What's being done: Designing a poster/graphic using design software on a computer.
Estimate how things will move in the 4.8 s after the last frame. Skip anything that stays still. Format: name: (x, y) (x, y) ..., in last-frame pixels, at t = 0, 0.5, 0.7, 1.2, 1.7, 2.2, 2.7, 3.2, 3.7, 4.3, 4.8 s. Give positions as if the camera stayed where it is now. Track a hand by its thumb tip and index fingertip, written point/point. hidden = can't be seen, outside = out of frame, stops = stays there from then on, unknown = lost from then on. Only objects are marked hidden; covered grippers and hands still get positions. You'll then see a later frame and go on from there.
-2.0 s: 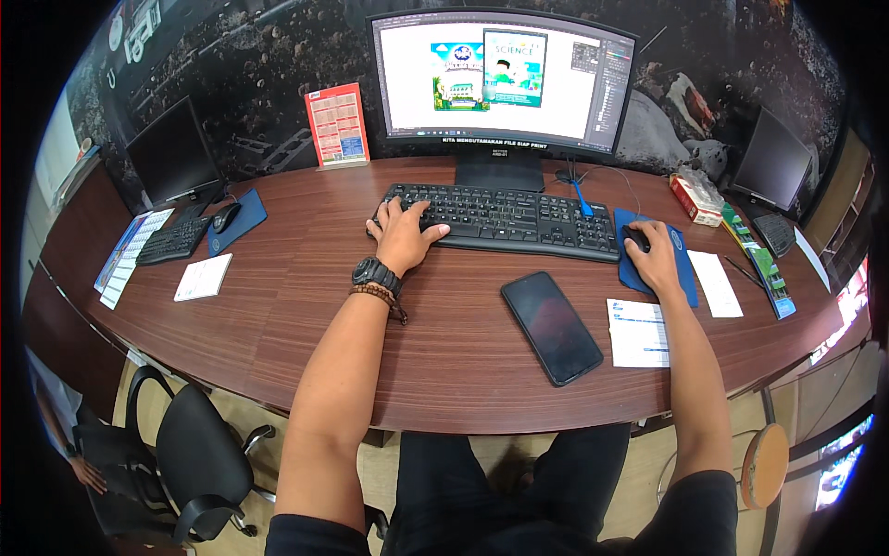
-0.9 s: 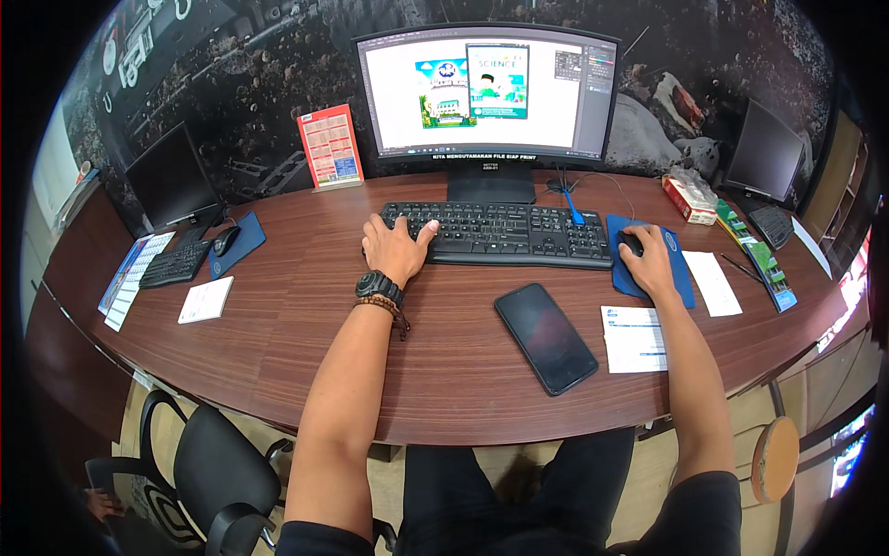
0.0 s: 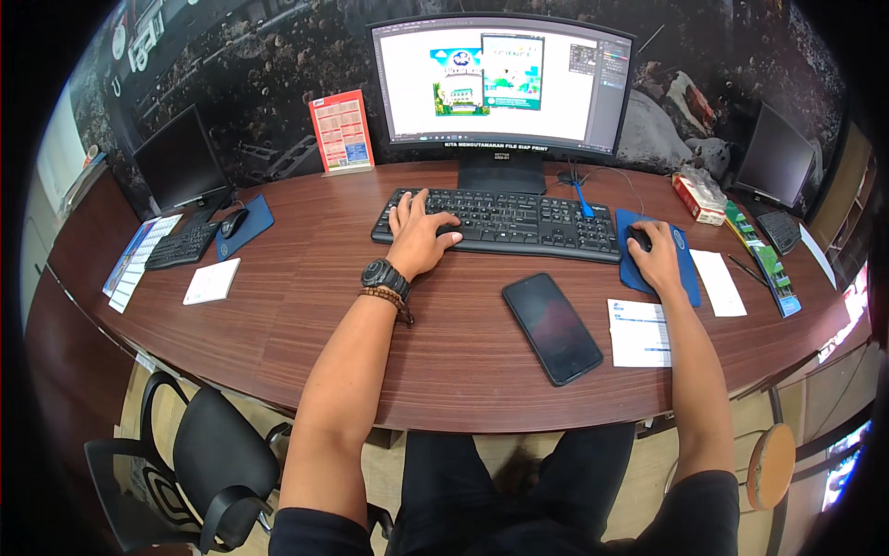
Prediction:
left hand: (458, 238)/(454, 224) (449, 231)/(418, 202) stops

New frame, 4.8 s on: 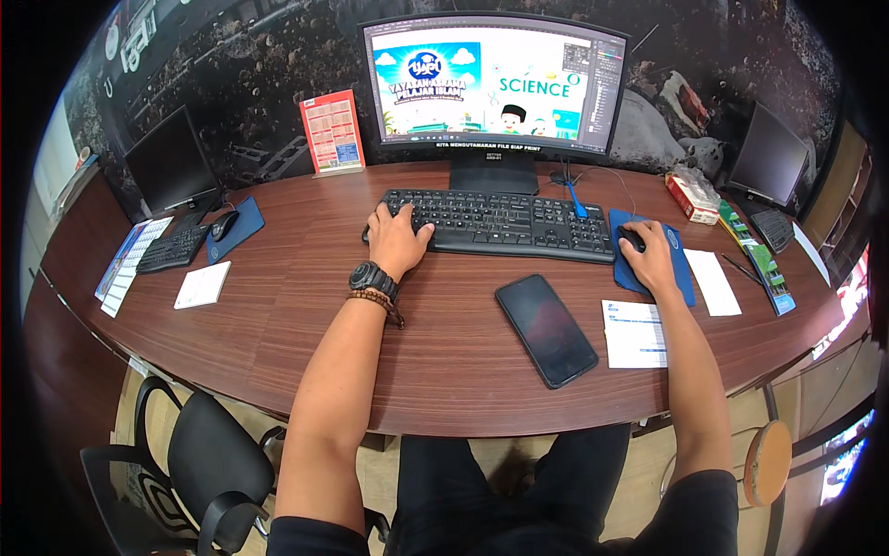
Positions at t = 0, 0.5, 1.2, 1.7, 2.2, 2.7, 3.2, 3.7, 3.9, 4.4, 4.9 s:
right hand: (625, 241)/(629, 227) (626, 242)/(629, 227) (629, 244)/(630, 229) (629, 243)/(630, 229) (629, 243)/(630, 229) (628, 243)/(630, 229) (625, 243)/(628, 226) (623, 243)/(627, 226) (623, 243)/(626, 226) (570, 228)/(566, 215) (498, 212)/(497, 207)

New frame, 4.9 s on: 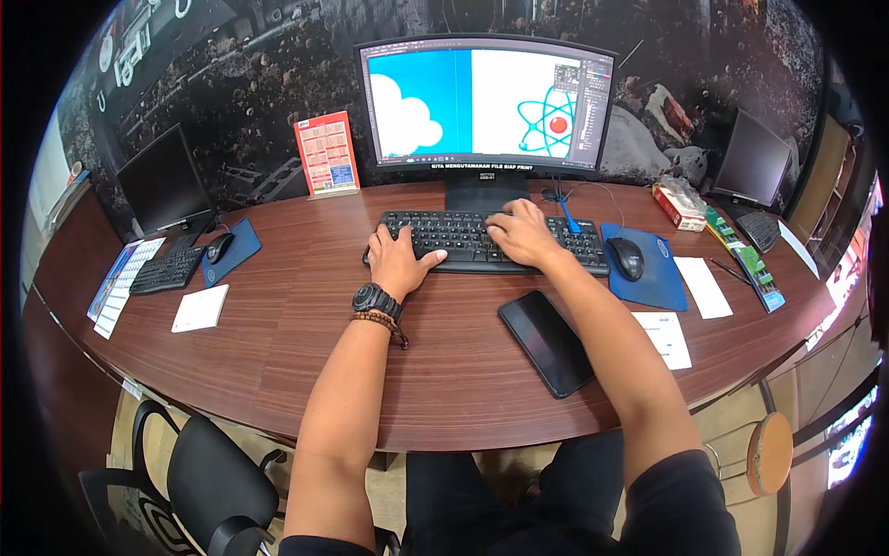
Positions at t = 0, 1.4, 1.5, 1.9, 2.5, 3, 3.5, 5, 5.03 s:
left hand: (443, 256)/(406, 229) (437, 254)/(401, 238) (437, 254)/(402, 237) (431, 243)/(419, 236) (417, 242)/(403, 232) (427, 246)/(394, 223) stops
right hand: (495, 231)/(493, 226) (617, 255)/(619, 239) stops

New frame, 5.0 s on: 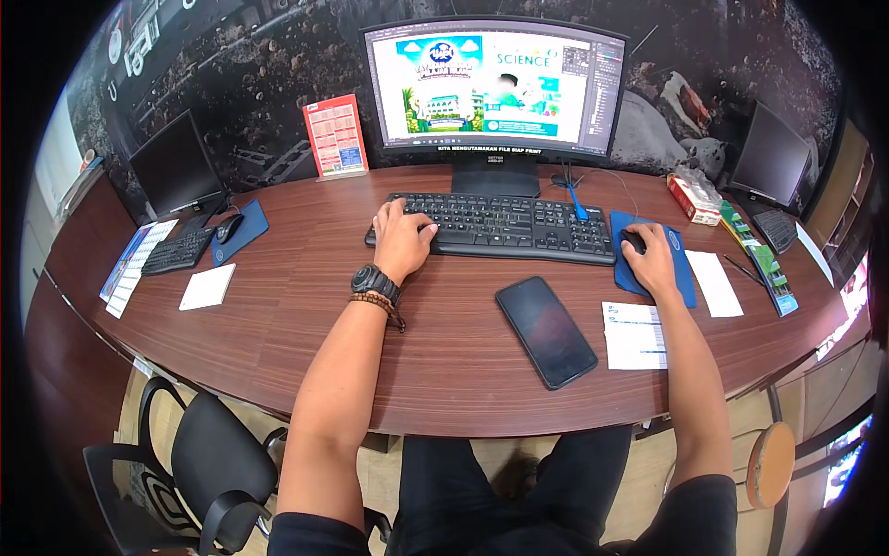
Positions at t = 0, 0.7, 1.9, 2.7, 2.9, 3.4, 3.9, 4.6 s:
left hand: (432, 228)/(425, 220) (437, 231)/(412, 213) (443, 237)/(407, 211) (442, 235)/(427, 224) (435, 229)/(423, 215) (424, 230)/(411, 213) (425, 232)/(394, 224) (427, 230)/(395, 222)

